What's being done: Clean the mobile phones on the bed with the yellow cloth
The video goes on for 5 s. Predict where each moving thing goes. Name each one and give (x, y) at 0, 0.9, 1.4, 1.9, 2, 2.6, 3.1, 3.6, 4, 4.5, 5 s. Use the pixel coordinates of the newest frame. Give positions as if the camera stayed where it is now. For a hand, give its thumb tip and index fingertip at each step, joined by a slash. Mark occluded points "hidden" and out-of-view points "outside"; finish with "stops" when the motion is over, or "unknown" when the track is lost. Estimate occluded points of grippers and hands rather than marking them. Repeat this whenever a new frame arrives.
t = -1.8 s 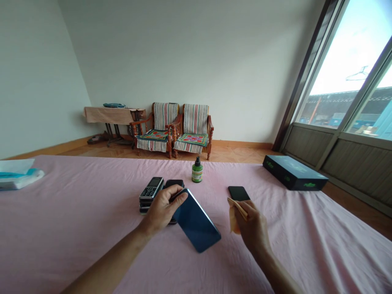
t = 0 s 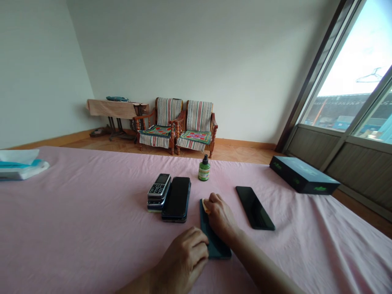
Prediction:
yellow cloth: (205, 207) (203, 206) (202, 205) (202, 204) (202, 205) (202, 205) (204, 201) (211, 246) (212, 202) (218, 236) (203, 206)
smartphone with dark blue back: (213, 232) (213, 232) (212, 232) (211, 233) (211, 233) (211, 233) (212, 231) (212, 221) (214, 228) (212, 226) (213, 233)
right hand: (210, 207)/(205, 213) (207, 206)/(202, 211) (205, 206)/(201, 211) (206, 205)/(201, 210) (205, 207)/(200, 212) (206, 206)/(201, 210) (209, 204)/(204, 208) (215, 244)/(205, 248) (218, 206)/(210, 209) (223, 237)/(213, 244) (207, 208)/(199, 212)

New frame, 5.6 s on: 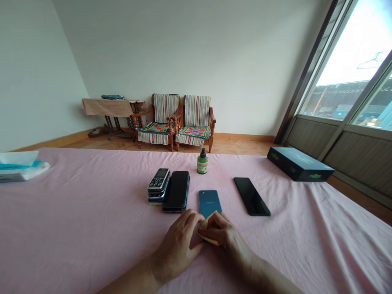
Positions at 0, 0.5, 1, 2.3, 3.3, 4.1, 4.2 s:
yellow cloth: (209, 236) (221, 230) (212, 197) (200, 205) (226, 219) (230, 210) (231, 210)
smartphone with dark blue back: (210, 208) (212, 214) (212, 216) (210, 220) (211, 214) (205, 205) (199, 210)
left hand: (197, 241)/(208, 228) (205, 244)/(214, 233) (205, 246)/(214, 234) (208, 244)/(212, 245) (207, 244)/(212, 224) (199, 224)/(201, 206) (197, 221)/(198, 209)
right hand: (208, 235)/(198, 243) (222, 229)/(214, 236) (215, 199)/(210, 205) (204, 205)/(200, 211) (220, 212)/(216, 212) (232, 202)/(229, 204) (232, 203)/(230, 205)

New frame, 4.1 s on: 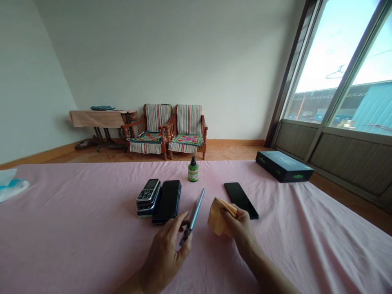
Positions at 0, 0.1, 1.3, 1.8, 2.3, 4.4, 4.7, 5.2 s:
yellow cloth: (220, 216) (221, 216) hidden hidden (252, 201) hidden (235, 209) (200, 198)
smartphone with dark blue back: (195, 214) (189, 220) (220, 208) (240, 199) stops
black smartphone with bright blue edges: (167, 200) (167, 200) (167, 200) (167, 200) (167, 200) (200, 225) (199, 227) (204, 228)
left hand: (189, 234)/(191, 215) (187, 231)/(188, 218) (216, 212)/(212, 213) (243, 210)/(238, 203) (245, 220)/(234, 197) (208, 263)/(212, 244) (193, 259)/(199, 236) (199, 264)/(206, 242)

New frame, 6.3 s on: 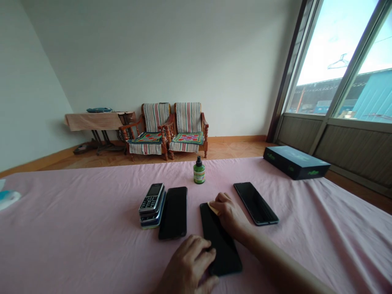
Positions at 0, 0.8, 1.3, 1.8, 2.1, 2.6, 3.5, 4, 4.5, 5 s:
yellow cloth: (213, 208) (204, 210) (218, 228) (206, 214) (209, 225) (214, 243) (216, 204) (220, 215) (225, 231) (204, 208)
right hand: (219, 208)/(212, 215) (209, 212)/(203, 215) (220, 228)/(213, 233) (210, 215)/(208, 224) (212, 225)/(207, 233) (212, 241)/(210, 251) (217, 205)/(210, 210) (222, 215)/(218, 225) (226, 229)/(222, 242) (208, 206)/(205, 215)

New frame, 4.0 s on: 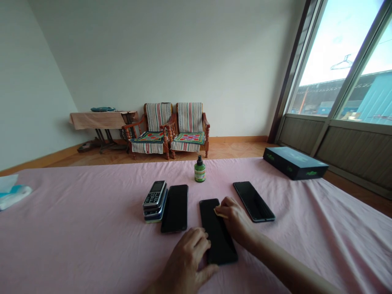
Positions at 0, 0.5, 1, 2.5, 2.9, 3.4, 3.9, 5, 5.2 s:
yellow cloth: (219, 212) (224, 226) (204, 205) (223, 233) (213, 232) (211, 234) (208, 235) (209, 237) (213, 253)
black smartphone with bright blue edges: (217, 230) (216, 230) (216, 233) (215, 230) (213, 227) (212, 222) (212, 218) (212, 219) (214, 221)
left hand: (215, 271)/(216, 251) (214, 273)/(216, 250) (214, 272)/(216, 252) (214, 272)/(217, 248) (210, 266)/(199, 208) (210, 262)/(215, 250) (211, 261)/(215, 257) (208, 258)/(210, 216) (209, 257)/(209, 216)
right hand: (221, 212)/(217, 221) (224, 224)/(220, 236) (208, 203)/(205, 212) (225, 232)/(219, 241) (216, 234)/(213, 247) (214, 235)/(209, 246) (208, 231)/(207, 242) (212, 237)/(206, 250) (215, 248)/(210, 263)

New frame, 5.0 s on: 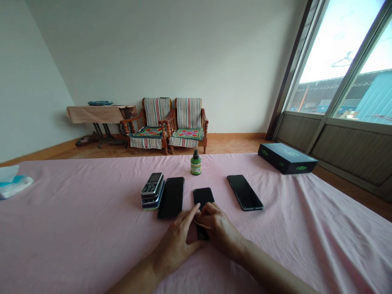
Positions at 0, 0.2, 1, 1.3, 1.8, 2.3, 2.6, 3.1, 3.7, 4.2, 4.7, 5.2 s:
yellow cloth: (202, 223) (205, 236) (219, 235) (215, 234) (209, 194) (215, 211) (213, 218) (221, 216) (206, 219) (225, 193) (206, 219) (206, 219)
black smartphone with bright blue edges: (205, 207) (206, 209) (208, 213) (207, 212) (208, 213) (207, 213) (208, 209) (212, 214) (193, 201) (205, 219) (201, 216) (201, 216)
left hand: (200, 240)/(202, 204) (201, 239)/(202, 204) (203, 243)/(207, 218) (202, 242)/(207, 219) (204, 241)/(207, 219) (197, 240)/(205, 218) (197, 237)/(207, 218) (202, 244)/(210, 223) (200, 235)/(191, 199) (195, 242)/(205, 211) stops
right hand: (203, 223)/(198, 233) (206, 232)/(201, 244) (219, 234)/(214, 244) (217, 236)/(210, 244) (212, 194)/(208, 202) (221, 216)/(208, 214) (213, 210)/(204, 209) (221, 207)/(213, 206) (207, 208)/(205, 214) (223, 190)/(215, 185) (211, 218)/(194, 207) (209, 218)/(194, 208)

